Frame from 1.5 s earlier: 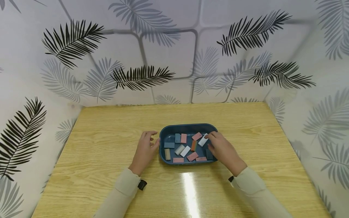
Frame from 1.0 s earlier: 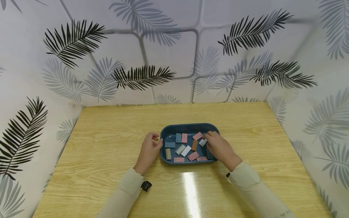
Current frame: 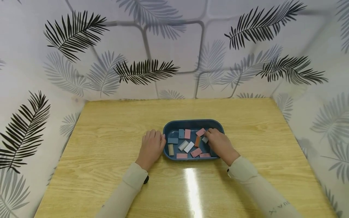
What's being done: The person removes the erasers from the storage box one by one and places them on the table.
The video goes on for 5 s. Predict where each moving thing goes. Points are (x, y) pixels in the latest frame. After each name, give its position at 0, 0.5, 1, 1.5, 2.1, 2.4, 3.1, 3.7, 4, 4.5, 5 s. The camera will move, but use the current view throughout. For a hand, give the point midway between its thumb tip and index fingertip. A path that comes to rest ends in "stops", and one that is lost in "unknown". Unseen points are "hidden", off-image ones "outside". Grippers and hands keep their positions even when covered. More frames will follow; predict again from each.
white eraser: (205, 139) (205, 139) (206, 138) (206, 138) (206, 133) (212, 131) (236, 131) (247, 140) (248, 144) (244, 148) (244, 147)
right hand: (205, 136) (204, 135) (204, 132) (206, 136) (207, 133) (212, 132) (234, 132) (243, 140) (244, 144) (240, 147) (241, 148)

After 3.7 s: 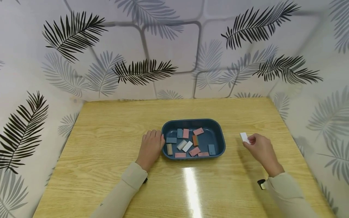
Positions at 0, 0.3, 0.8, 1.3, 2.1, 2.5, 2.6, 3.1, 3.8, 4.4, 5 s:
white eraser: (245, 139) (245, 143) (242, 146) (242, 146) (241, 144) hidden hidden hidden (243, 147) stops
right hand: (241, 139) (242, 143) (238, 146) (239, 146) (237, 143) (227, 136) (223, 134) (207, 132) (199, 131) stops

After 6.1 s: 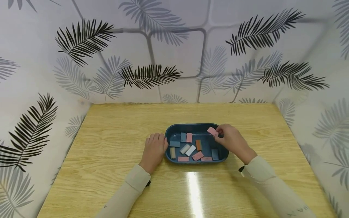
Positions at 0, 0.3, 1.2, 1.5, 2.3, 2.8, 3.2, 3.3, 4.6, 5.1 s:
pink eraser: (213, 131) (221, 131) (248, 140) (252, 145) (252, 149) (251, 149) (249, 149) (249, 150) hidden (249, 150)
right hand: (213, 133) (221, 132) (245, 140) (249, 145) (249, 149) (249, 150) (247, 150) (247, 151) (222, 142) (209, 144)

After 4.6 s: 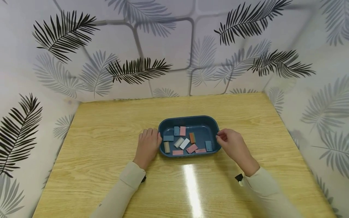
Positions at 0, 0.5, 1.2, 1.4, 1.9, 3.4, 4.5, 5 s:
orange-brown eraser: (193, 138) (193, 138) (192, 138) (192, 138) (192, 138) (208, 130) (245, 145) (248, 152)
right hand: (215, 134) (202, 136) (193, 138) (192, 138) (192, 137) (208, 132) (243, 144) (246, 150)

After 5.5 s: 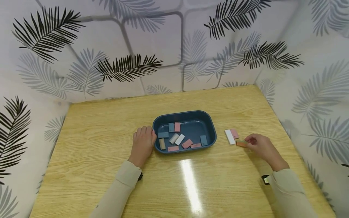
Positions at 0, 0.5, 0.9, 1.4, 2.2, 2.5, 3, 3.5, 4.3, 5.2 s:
right hand: (241, 139) (241, 141) (239, 139) (238, 138) (239, 136) (236, 130) (214, 131) (196, 138) (188, 138) (187, 140)

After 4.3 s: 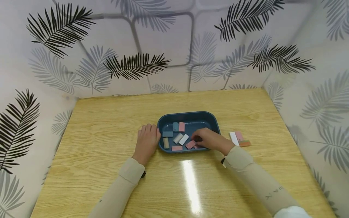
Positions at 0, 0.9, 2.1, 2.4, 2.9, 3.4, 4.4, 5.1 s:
pink eraser: (191, 144) (191, 145) (207, 136) (223, 131) (247, 132) (247, 133) stops
right hand: (192, 139) (192, 140) (210, 136) (224, 131) (245, 133) (245, 135) (245, 136) (240, 125)

